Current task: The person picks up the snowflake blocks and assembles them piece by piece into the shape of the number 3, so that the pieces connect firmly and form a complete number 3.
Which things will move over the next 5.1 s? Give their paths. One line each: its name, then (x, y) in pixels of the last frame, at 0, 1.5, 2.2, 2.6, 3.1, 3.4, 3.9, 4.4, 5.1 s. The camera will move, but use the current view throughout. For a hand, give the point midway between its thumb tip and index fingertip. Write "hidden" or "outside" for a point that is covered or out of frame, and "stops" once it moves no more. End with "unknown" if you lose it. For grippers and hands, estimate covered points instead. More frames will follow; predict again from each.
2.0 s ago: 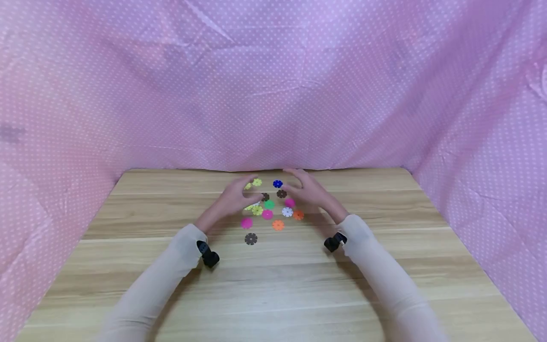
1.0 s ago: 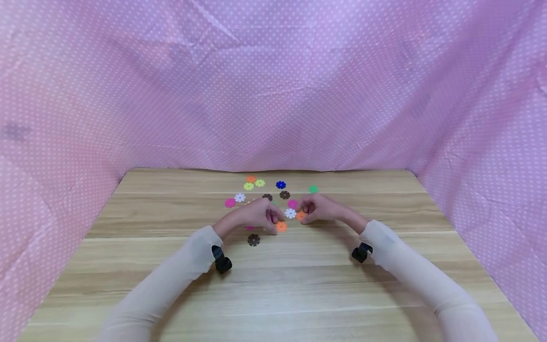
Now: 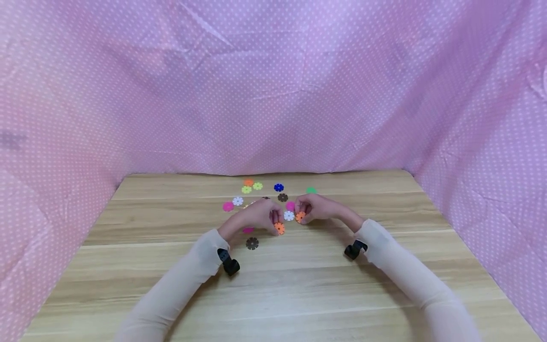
orange snowflake block: (280, 229) (263, 187) (264, 186) (264, 183) (264, 184) (264, 183) (261, 181) (258, 184) (258, 187)
orange snowflake block: (300, 218) (277, 183) (273, 183) (273, 182) (273, 183) (272, 182) (269, 182) (264, 185) (266, 187)
left hand: (277, 232) (259, 188) (259, 186) (259, 184) (260, 184) (260, 184) (255, 181) (255, 184) (254, 187)
right hand: (298, 220) (276, 183) (274, 184) (273, 183) (272, 184) (271, 184) (270, 186) (284, 206) (285, 219)

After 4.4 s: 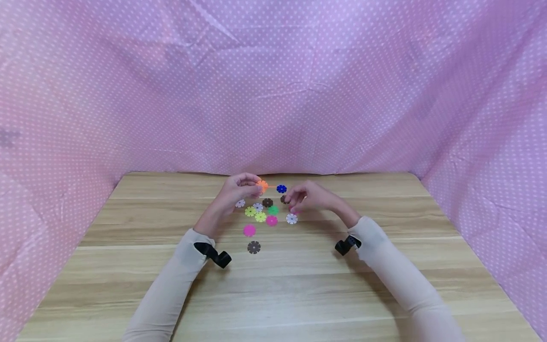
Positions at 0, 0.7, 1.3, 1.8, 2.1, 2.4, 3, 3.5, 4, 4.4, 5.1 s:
white snowflake block: (291, 219) (292, 219) (296, 214) (287, 188) (282, 180) (281, 178) (278, 183) stops
right hand: (288, 209) (289, 223) (292, 215) (285, 187) (281, 179) (280, 178) (277, 182) stops

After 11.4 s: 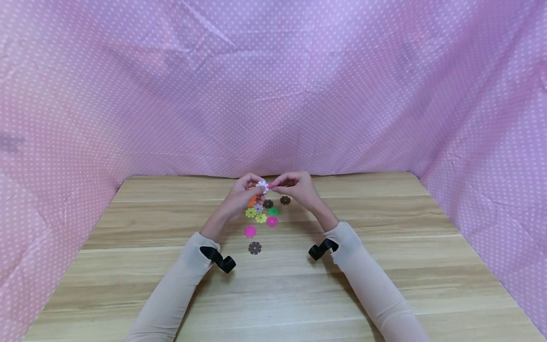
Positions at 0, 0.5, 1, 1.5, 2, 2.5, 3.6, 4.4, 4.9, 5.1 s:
orange snowflake block: (252, 201) (251, 202) (253, 201) (253, 201) (248, 198) stops
green snowflake block: (310, 201) (310, 201) (310, 201) (310, 201) (310, 201) (310, 201) (310, 203) (296, 206) (281, 190) (280, 186)
right hand: (270, 187) (270, 188) (270, 188) (270, 189) (270, 187) (290, 192) (309, 205) (295, 205) (280, 189) (278, 185)

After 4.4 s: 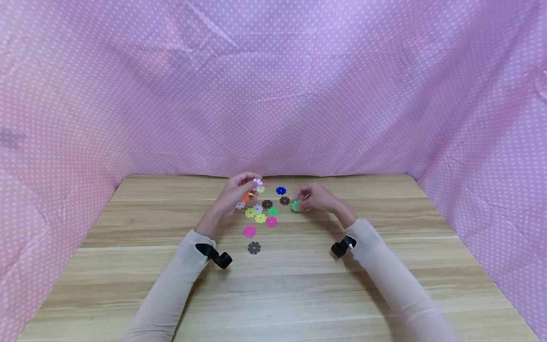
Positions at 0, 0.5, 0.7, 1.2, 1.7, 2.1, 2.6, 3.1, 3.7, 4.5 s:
green snowflake block: (296, 206) (281, 190) (281, 186) (278, 185) stops
right hand: (295, 205) (280, 189) (279, 185) (278, 184) (274, 187) stops

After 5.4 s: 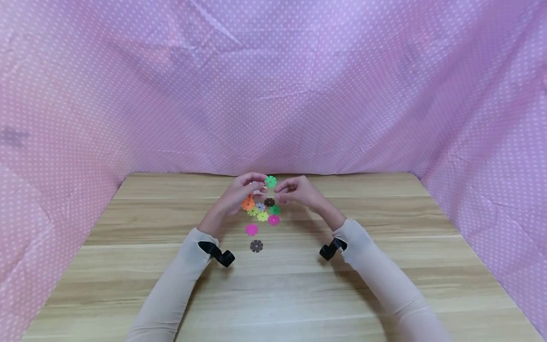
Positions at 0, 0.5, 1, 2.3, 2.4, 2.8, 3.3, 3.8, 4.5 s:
orange snowflake block: (248, 204) (247, 204) (247, 204) (249, 205) (249, 205) (248, 204) (249, 204) (251, 208) (250, 215)
pink snowflake block: (273, 219) (273, 219) (274, 220) (277, 206) (276, 197) (278, 183) (277, 180) (277, 181) (274, 185)
right hand: (274, 196) (273, 218) (271, 222) (275, 207) (274, 198) (276, 184) (276, 182) (276, 183) (270, 187)

